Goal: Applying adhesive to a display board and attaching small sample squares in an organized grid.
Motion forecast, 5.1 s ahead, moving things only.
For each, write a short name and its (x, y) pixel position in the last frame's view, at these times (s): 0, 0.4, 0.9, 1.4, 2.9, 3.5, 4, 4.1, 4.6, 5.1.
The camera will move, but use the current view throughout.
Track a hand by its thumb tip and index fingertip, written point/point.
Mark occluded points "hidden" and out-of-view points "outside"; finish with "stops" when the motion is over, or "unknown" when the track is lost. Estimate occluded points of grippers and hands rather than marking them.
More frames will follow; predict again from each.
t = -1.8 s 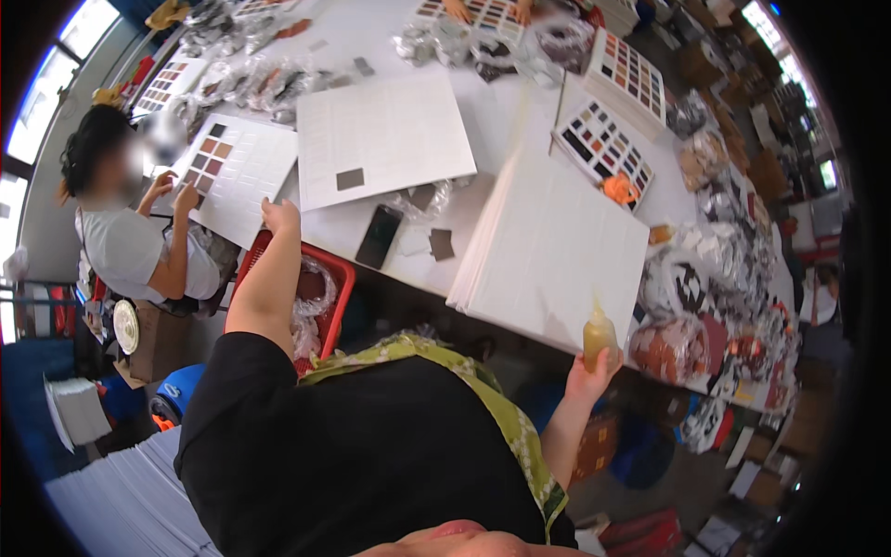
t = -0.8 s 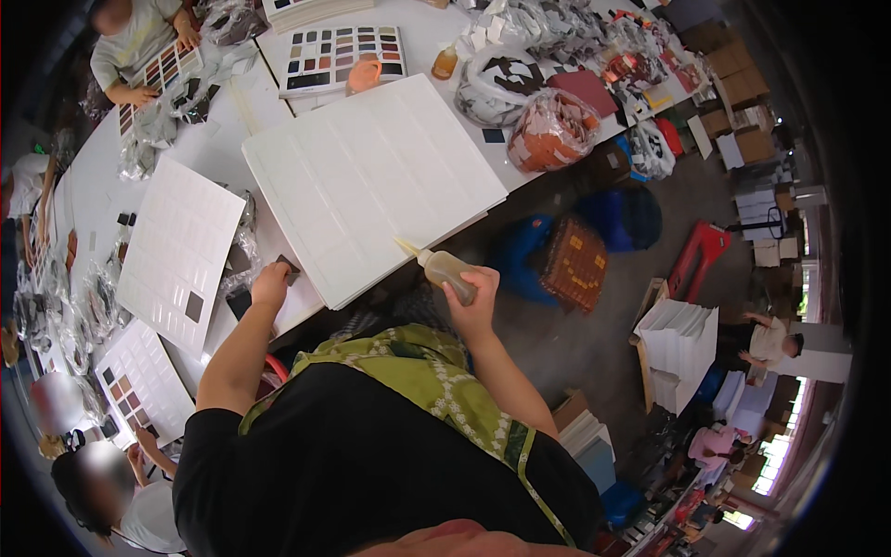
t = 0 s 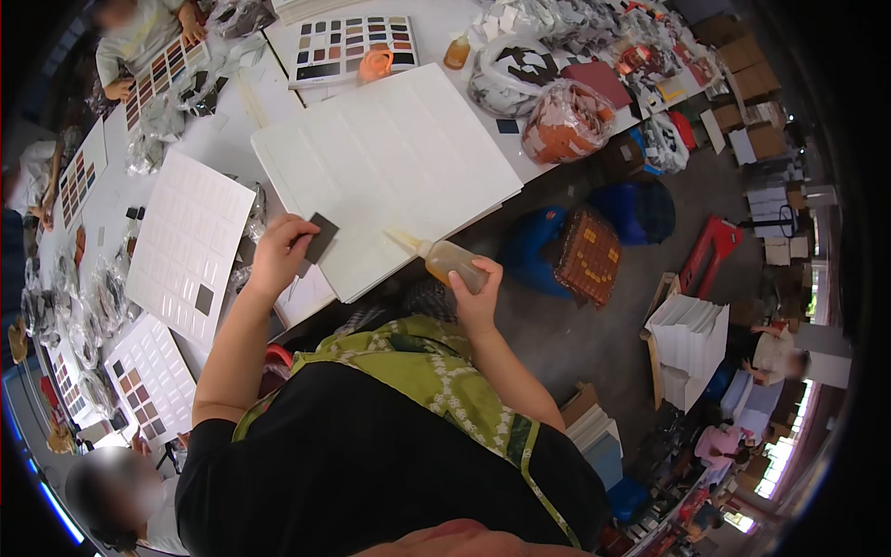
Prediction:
glue squeeze bottle: (451, 263) (488, 267) (489, 270) (483, 274) (424, 192) (424, 199) (472, 281) (484, 288) (482, 294) (467, 306)
white grid display board: (386, 173) (386, 173) (386, 173) (386, 173) (386, 173) (386, 173) (394, 175) (398, 180) stops
dark gray sample square: (319, 237) (393, 234) (395, 231) (401, 228) (391, 229) (391, 229) (431, 241) stops
left hand: (307, 238)/(313, 231) (385, 232)/(392, 226) (385, 229)/(394, 225) (405, 287)/(401, 233) (291, 232)/(263, 212) (319, 243)/(303, 218) (387, 300)/(398, 305) (392, 300)/(404, 302) stops
right hand: (450, 275)/(474, 263) (497, 270)/(509, 267) (500, 272)/(510, 269) (493, 279)/(504, 275) (431, 196)/(443, 190) (430, 204)/(445, 193) (471, 296)/(491, 278) (483, 301)/(505, 286) (483, 306)/(503, 291) (469, 318)/(488, 301)

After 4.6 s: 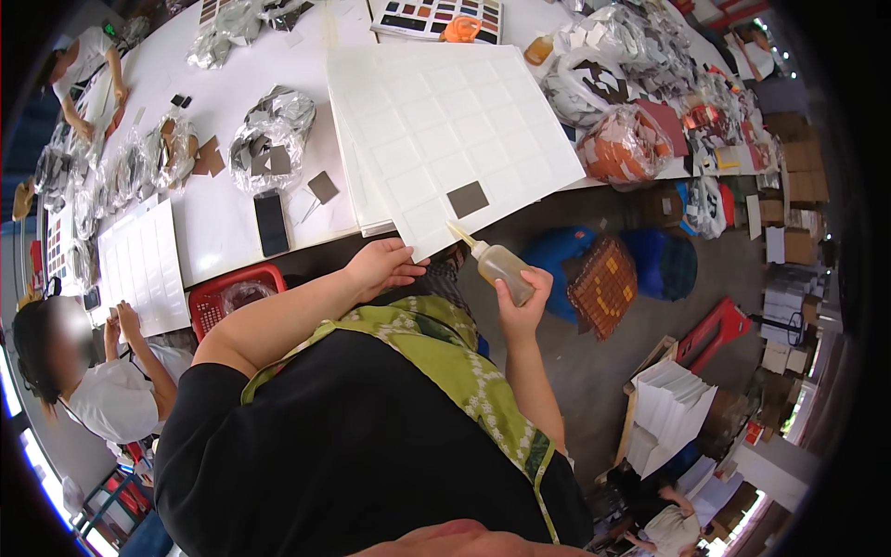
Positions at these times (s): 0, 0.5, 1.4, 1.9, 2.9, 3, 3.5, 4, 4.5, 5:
glue squeeze bottle: (503, 270) (484, 277) (477, 240) (459, 230) (458, 179) (460, 174) (443, 164) (426, 145) (438, 125) (457, 125)
right hand: (499, 283)/(525, 273) (482, 291)/(508, 278) (478, 253)/(501, 245) (459, 242)/(484, 228) (456, 189)/(480, 179) (460, 183)/(484, 174) (446, 173)/(470, 161) (430, 152)/(452, 141) (437, 132)/(457, 127) (460, 130)/(481, 119)

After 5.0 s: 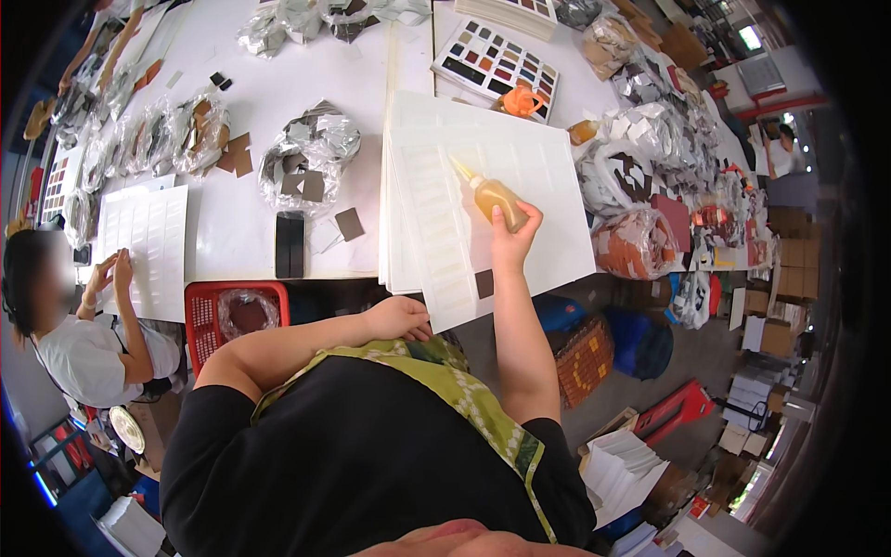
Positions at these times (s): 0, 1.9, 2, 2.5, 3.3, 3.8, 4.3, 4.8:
glue squeeze bottle: (497, 203) (511, 278) (510, 281) (521, 300) (552, 321) (540, 309) (534, 294) (542, 270)
left hand: (428, 317)/(430, 328) (426, 313)/(431, 323) (426, 313)/(430, 323) (424, 312)/(428, 322) (402, 292)/(407, 301) stops
right hand: (498, 209)/(521, 203) (514, 287)/(536, 284) (511, 290)/(533, 286) (518, 311)/(541, 308) (547, 330)/(568, 329) (535, 317)/(557, 316) (532, 301)/(554, 298) (538, 278)/(557, 277)

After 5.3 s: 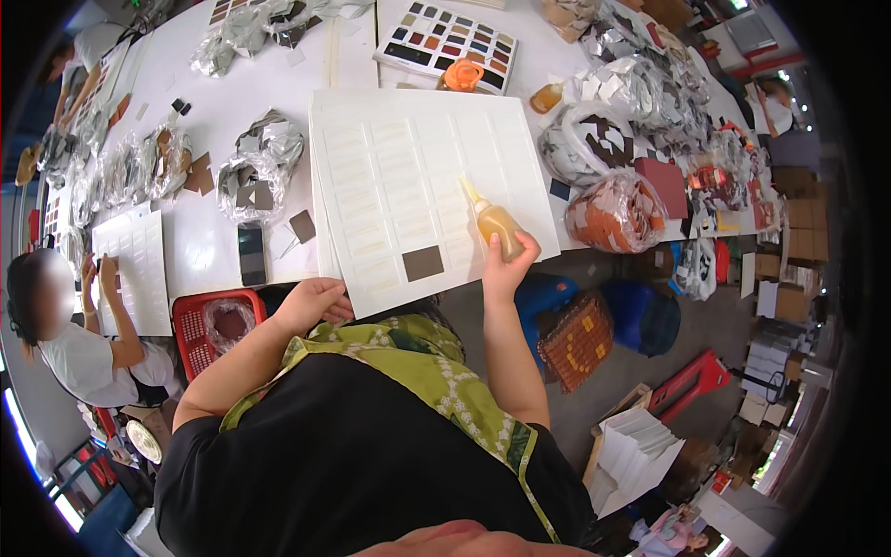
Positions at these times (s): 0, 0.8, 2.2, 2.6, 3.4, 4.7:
glue squeeze bottle: (497, 228) (488, 194) (506, 165) (508, 176) (512, 206) (526, 254)
right hand: (493, 241)/(515, 236) (486, 205)/(508, 202) (510, 171)/(531, 169) (512, 182)/(533, 179) (514, 212)/(534, 207) (526, 265)/(546, 261)

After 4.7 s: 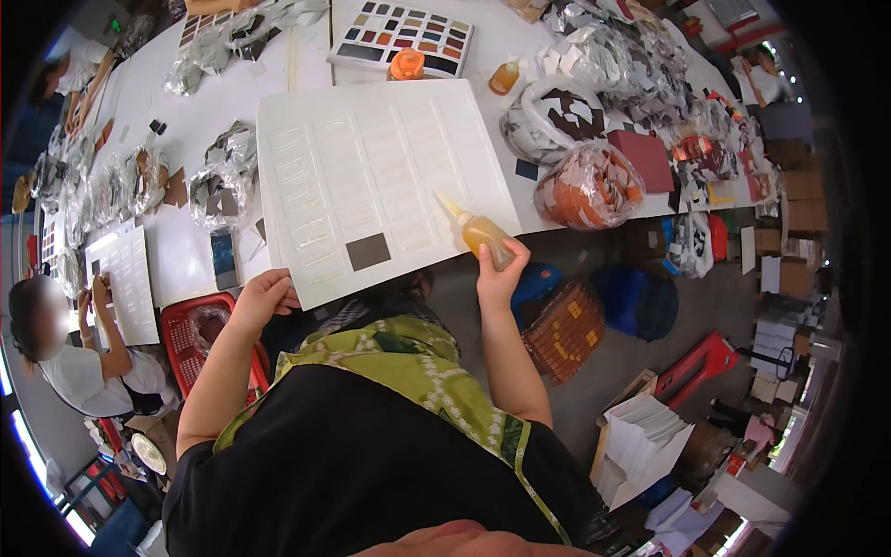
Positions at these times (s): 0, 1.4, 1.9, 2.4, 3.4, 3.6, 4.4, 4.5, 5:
glue squeeze bottle: (484, 237) (540, 264) (536, 251) (526, 237) (515, 201) (515, 191) (508, 159) (499, 163) (490, 151)
right hand: (485, 248)/(507, 242) (535, 274)/(556, 271) (533, 260)/(554, 256) (526, 244)/(545, 239) (519, 207)/(536, 203) (516, 200)/(534, 195) (509, 170)/(529, 166) (502, 171)/(522, 165) (493, 156)/(512, 150)

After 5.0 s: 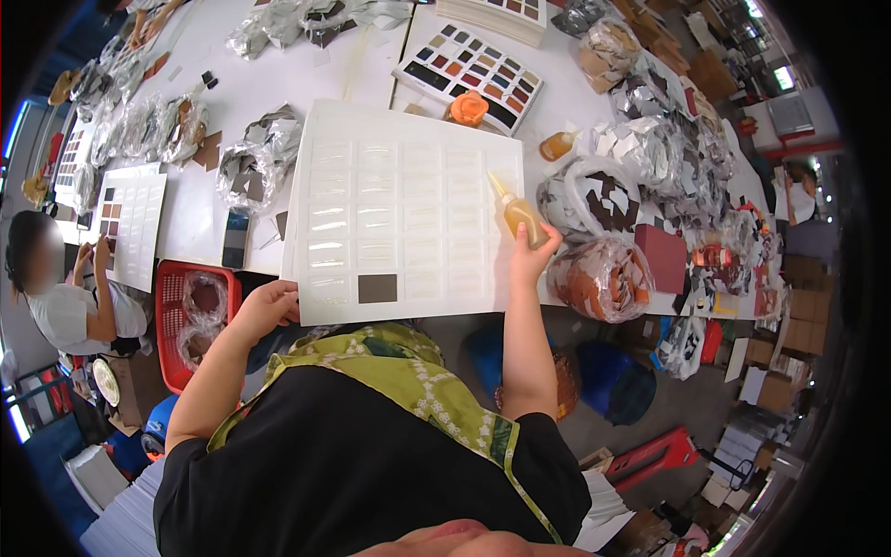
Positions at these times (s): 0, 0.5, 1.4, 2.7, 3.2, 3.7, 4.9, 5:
glue squeeze bottle: (521, 219) (536, 212) (482, 264) (405, 343) (403, 326) (408, 329) (432, 337) (433, 337)
white grid display board: (409, 216) (407, 217) (212, 132) (215, 160) stops
dark gray sample square: (377, 288) (378, 289) (186, 182) (199, 210) stops
dark gray sample square: (281, 223) (281, 223) (281, 223) (290, 224) (274, 218) (275, 239) (364, 272) (363, 272)
left hand: (294, 295)/(302, 294) (302, 296)/(306, 293) (145, 213)/(146, 194) (291, 229)/(299, 219) (271, 213)/(272, 208) (279, 234)/(287, 227) (349, 276)/(362, 272) (349, 276)/(361, 272)
right hand: (523, 224)/(542, 224) (534, 214)/(551, 217) (499, 281)/(497, 263) (397, 350)/(416, 356) (395, 334)/(417, 340) (399, 337)/(423, 342) (437, 348)/(454, 347) (437, 348)/(454, 348)

